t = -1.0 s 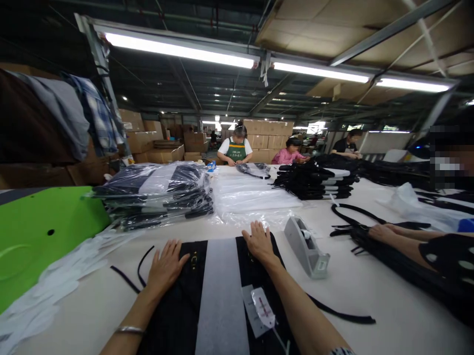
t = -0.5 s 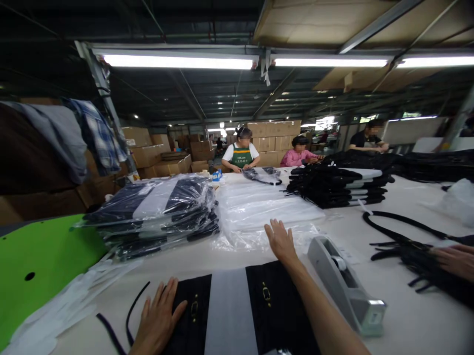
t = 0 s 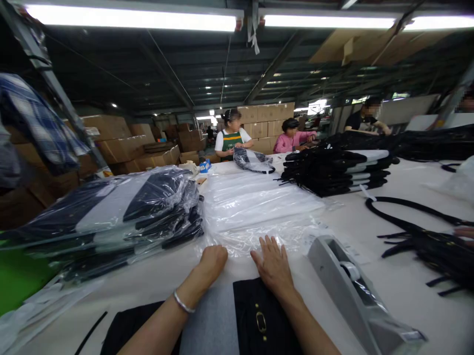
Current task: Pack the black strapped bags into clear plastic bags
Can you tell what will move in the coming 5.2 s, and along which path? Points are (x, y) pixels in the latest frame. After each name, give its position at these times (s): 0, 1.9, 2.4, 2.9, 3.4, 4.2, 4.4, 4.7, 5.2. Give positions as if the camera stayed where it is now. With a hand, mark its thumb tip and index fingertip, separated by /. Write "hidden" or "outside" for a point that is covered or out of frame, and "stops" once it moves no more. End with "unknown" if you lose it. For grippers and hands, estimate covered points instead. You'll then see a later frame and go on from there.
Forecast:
clear plastic bag: (256, 219) hidden hidden hidden hidden hidden hidden outside (67, 72)

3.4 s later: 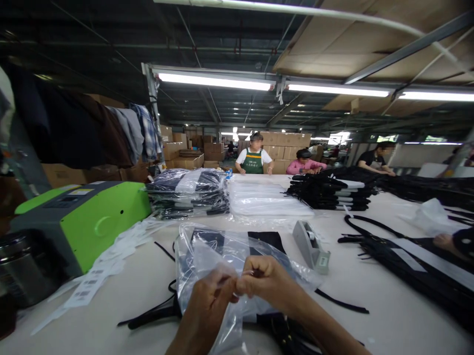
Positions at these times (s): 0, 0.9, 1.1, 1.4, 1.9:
clear plastic bag: (230, 273) (220, 296) (233, 271) (235, 254) (240, 146)
left hand: (236, 275)/(239, 291) (196, 266)/(204, 264) (197, 288)/(204, 284) (169, 244)/(168, 250) (170, 151)/(174, 154)
right hand: (236, 283)/(250, 287) (222, 263)/(223, 255) (267, 231)/(261, 231) (301, 226)/(305, 230) (316, 176)/(319, 181)

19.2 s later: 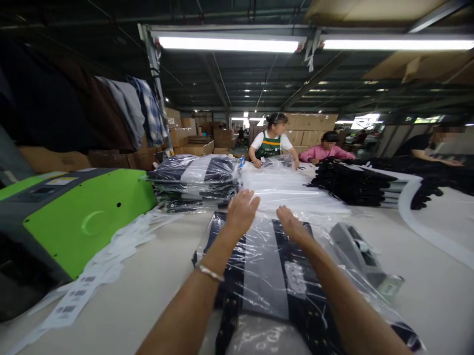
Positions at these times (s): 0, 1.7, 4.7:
left hand: (252, 202)/(250, 197) (210, 218)/(210, 227) (67, 278)/(61, 293)

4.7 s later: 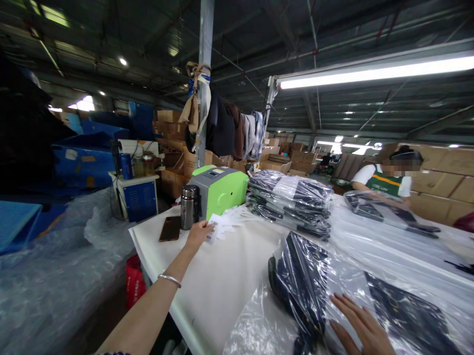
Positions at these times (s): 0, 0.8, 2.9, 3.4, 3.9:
white barcode sticker: (214, 223) (289, 324) (396, 291) (330, 249) (316, 257)
left hand: (216, 224)/(212, 230) (295, 319)/(295, 298) unknown
right hand: (333, 325)/(328, 302) (288, 300)/(289, 316) (400, 295)/(405, 299) (332, 250)/(334, 253) (314, 255)/(319, 258)

